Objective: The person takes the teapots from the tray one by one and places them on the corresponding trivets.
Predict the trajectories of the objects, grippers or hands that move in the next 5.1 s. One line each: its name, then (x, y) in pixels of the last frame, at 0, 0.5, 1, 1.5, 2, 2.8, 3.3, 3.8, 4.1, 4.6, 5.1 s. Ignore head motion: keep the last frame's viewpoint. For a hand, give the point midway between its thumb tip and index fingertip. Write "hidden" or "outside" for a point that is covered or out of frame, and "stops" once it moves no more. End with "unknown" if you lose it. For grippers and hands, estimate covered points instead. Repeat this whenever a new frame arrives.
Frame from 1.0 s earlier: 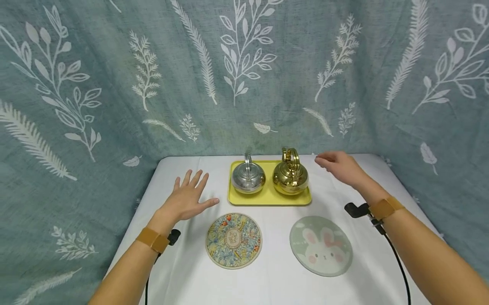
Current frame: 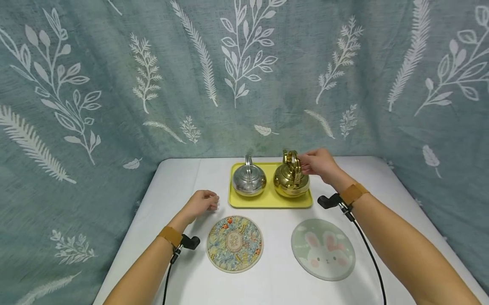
gold teapot: (291, 179) (291, 179) (291, 179) (292, 179) (294, 176) (321, 196) (331, 221) (327, 238) stops
left hand: (224, 194) (235, 195) stops
right hand: (303, 155) (302, 155) (300, 156) (300, 155) (304, 153) (335, 174) (347, 198) (342, 215) (340, 217) (340, 217) (346, 210)

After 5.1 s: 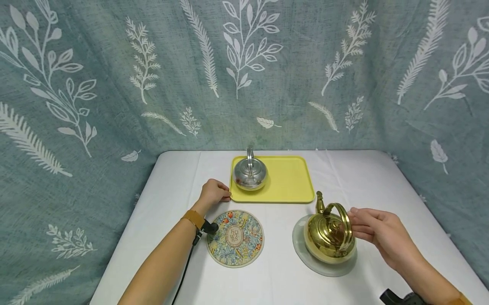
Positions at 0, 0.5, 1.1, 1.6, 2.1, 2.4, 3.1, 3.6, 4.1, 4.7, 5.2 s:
right hand: (351, 207) (346, 161) (288, 137) (276, 144) (266, 149) (262, 151) (253, 153) stops

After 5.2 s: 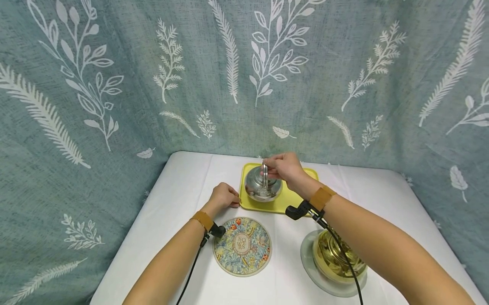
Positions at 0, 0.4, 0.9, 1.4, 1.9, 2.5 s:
silver teapot: (263, 183) (259, 189) (254, 198) (249, 210) (244, 223) (243, 232)
right hand: (269, 161) (265, 168) (261, 176) (255, 188) (249, 202) (247, 211)

